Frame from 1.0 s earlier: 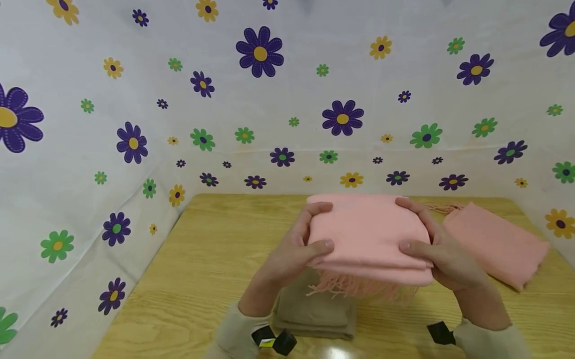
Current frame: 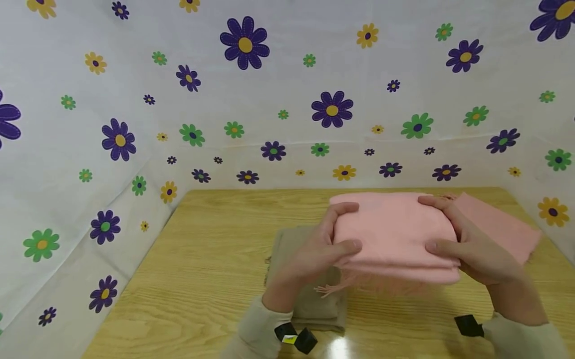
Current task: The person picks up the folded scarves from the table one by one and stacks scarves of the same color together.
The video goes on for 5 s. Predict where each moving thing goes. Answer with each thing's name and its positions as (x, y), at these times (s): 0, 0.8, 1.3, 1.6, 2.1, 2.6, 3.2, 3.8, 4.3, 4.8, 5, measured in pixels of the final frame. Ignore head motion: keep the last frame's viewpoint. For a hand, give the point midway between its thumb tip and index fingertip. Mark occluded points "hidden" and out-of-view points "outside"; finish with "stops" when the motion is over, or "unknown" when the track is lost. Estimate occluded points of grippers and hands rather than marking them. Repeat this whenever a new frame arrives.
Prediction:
folded pink fringed scarf: (394, 237) (408, 245) (412, 255) (410, 259) (405, 267) (405, 271) (403, 271) (404, 270) (403, 272) (401, 277) (400, 279)
left hand: (347, 221) (363, 234) (372, 245) (373, 249) (370, 256) (367, 258) (362, 255) (359, 257) (356, 261) (354, 266) unknown
right hand: (404, 216) (410, 227) (411, 239) (409, 246) (401, 255) (403, 257) (403, 259) (402, 261) (400, 261) (399, 268) (398, 270)

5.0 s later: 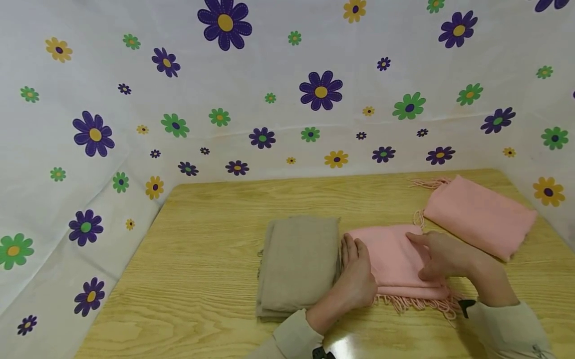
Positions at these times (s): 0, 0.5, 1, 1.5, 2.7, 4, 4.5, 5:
folded pink fringed scarf: (480, 216) (480, 216) (480, 216) (480, 216) (477, 209) (445, 201) (430, 200) (414, 198)
right hand: (394, 251) (396, 249) (401, 229) (440, 205) (453, 209) unknown

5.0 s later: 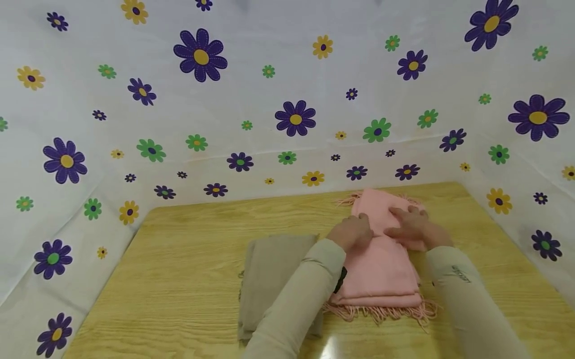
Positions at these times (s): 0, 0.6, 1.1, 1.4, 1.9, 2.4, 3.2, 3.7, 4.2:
folded pink fringed scarf: (386, 217) (366, 214) (355, 215) (349, 216) (350, 216) (352, 216) (352, 216) (354, 215) (357, 216)
left hand: (354, 220) (338, 214) (321, 207) (313, 207) (312, 211) (320, 205) (316, 202) (324, 203) (330, 206)
right hand: (373, 216) (355, 214) (344, 215) (340, 214) (355, 207) (364, 204) (363, 202) (356, 204) (357, 207)

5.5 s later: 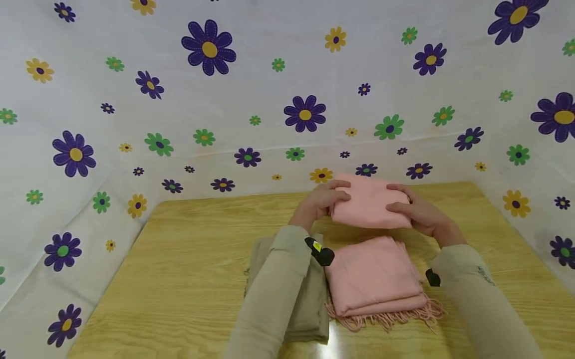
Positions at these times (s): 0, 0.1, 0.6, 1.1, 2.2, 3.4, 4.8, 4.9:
folded pink fringed scarf: (371, 201) (370, 198) (361, 183) (351, 174) (337, 183) (345, 210) (348, 217) (348, 218)
left hand: (339, 190) (338, 186) (326, 171) (313, 164) (298, 175) (297, 200) (300, 207) (300, 208)
right hand: (370, 193) (370, 191) (365, 176) (356, 166) (352, 175) (369, 196) (373, 205) (372, 206)

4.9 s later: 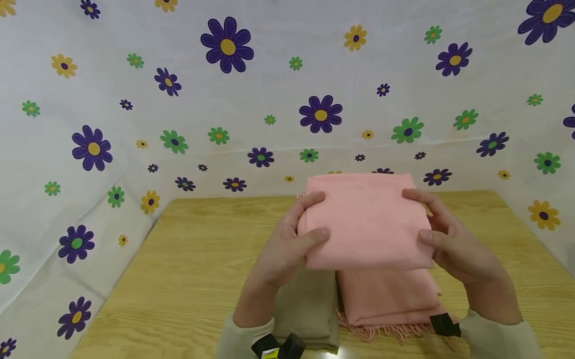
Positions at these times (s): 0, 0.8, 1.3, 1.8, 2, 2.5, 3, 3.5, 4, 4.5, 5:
folded pink fringed scarf: (366, 220) (370, 222) (375, 225) (381, 230) (382, 231) (387, 237) (389, 238) (390, 241) (393, 244) (396, 248) (395, 254)
left hand: (315, 209) (320, 211) (325, 215) (330, 219) (332, 220) (339, 226) (343, 228) (346, 233) (347, 234) (347, 236) (349, 240)
right hand: (391, 209) (395, 211) (398, 215) (400, 217) (400, 215) (401, 222) (401, 222) (398, 224) (400, 225) (402, 230) (398, 234)

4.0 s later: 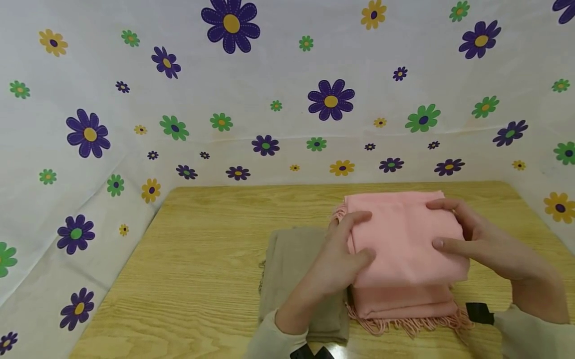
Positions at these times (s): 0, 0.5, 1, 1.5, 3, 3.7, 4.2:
folded pink fringed scarf: (406, 239) (409, 244) (408, 250) (407, 257) (404, 273) stops
left hand: (359, 229) (358, 231) (360, 235) (360, 242) (361, 257) (349, 236) (351, 243)
right hand: (414, 219) (415, 224) (410, 229) (407, 236) (404, 255) (404, 254) (404, 249)

